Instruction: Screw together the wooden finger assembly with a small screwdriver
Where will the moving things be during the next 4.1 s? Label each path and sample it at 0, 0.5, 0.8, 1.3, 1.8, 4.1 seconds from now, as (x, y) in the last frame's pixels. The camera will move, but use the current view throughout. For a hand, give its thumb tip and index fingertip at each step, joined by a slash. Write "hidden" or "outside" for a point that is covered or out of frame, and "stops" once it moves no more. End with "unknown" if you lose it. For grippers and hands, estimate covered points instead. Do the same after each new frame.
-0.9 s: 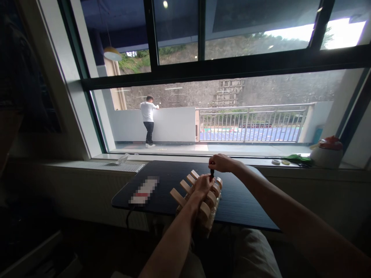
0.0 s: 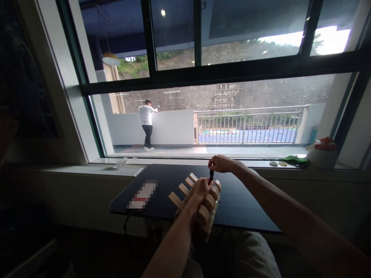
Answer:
wooden finger assembly: (199, 204) (199, 204) (199, 204) (199, 205) (199, 204) (219, 198)
small black screwdriver: (212, 174) (212, 174) (211, 176) (211, 176) (212, 177) (200, 178)
left hand: (214, 181)/(212, 185) (214, 181)/(212, 185) (213, 181)/(212, 185) (213, 181)/(212, 186) (214, 182)/(211, 182) (197, 188)/(195, 192)
right hand: (211, 169)/(210, 168) (210, 168)/(210, 169) (208, 169)/(210, 170) (209, 170)/(209, 169) (210, 171)/(210, 170) (200, 171)/(199, 172)

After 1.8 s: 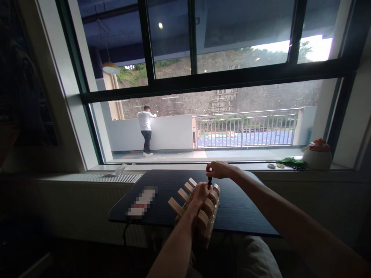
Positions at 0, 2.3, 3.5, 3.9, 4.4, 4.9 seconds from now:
wooden finger assembly: (198, 208) (217, 201) stops
small black screwdriver: (210, 180) (199, 182) (208, 187) stops
left hand: (212, 185)/(210, 186) (196, 192)/(194, 196) (213, 196)/(213, 198) (214, 196)/(212, 197) (213, 197)/(212, 195) (211, 192)/(212, 192)
right hand: (208, 174)/(208, 173) (198, 175)/(197, 176) (205, 181)/(207, 183) (209, 184)/(206, 184) (208, 185)/(204, 186) (206, 181)/(204, 182)

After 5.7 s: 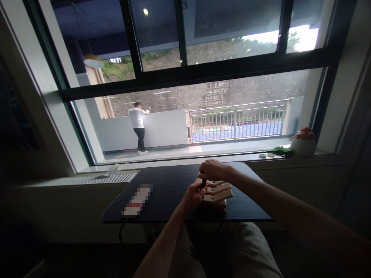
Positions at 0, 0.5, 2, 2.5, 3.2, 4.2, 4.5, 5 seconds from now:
small black screwdriver: (204, 181) (202, 184) (201, 186) (203, 189) stops
left hand: (208, 187)/(209, 189) (207, 189)/(208, 189) (198, 198)/(198, 188) (199, 200)/(199, 191) (199, 202)/(201, 194) stops
right hand: (201, 176)/(203, 176) (198, 180)/(202, 180) (197, 180)/(198, 180) (201, 184)/(203, 184) (208, 188)/(204, 185) (208, 193)/(205, 188) (203, 189)/(201, 186) (204, 188)/(204, 186)

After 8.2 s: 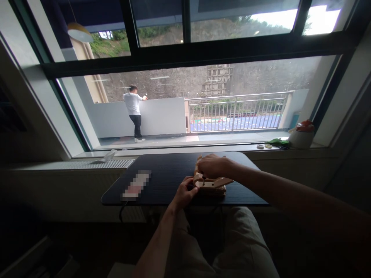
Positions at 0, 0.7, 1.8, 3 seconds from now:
small black screwdriver: (203, 176) (202, 175) (208, 173) (233, 176)
right hand: (207, 177)/(205, 175) (199, 173)/(202, 171) (206, 175)/(207, 172) (230, 178)/(228, 175)

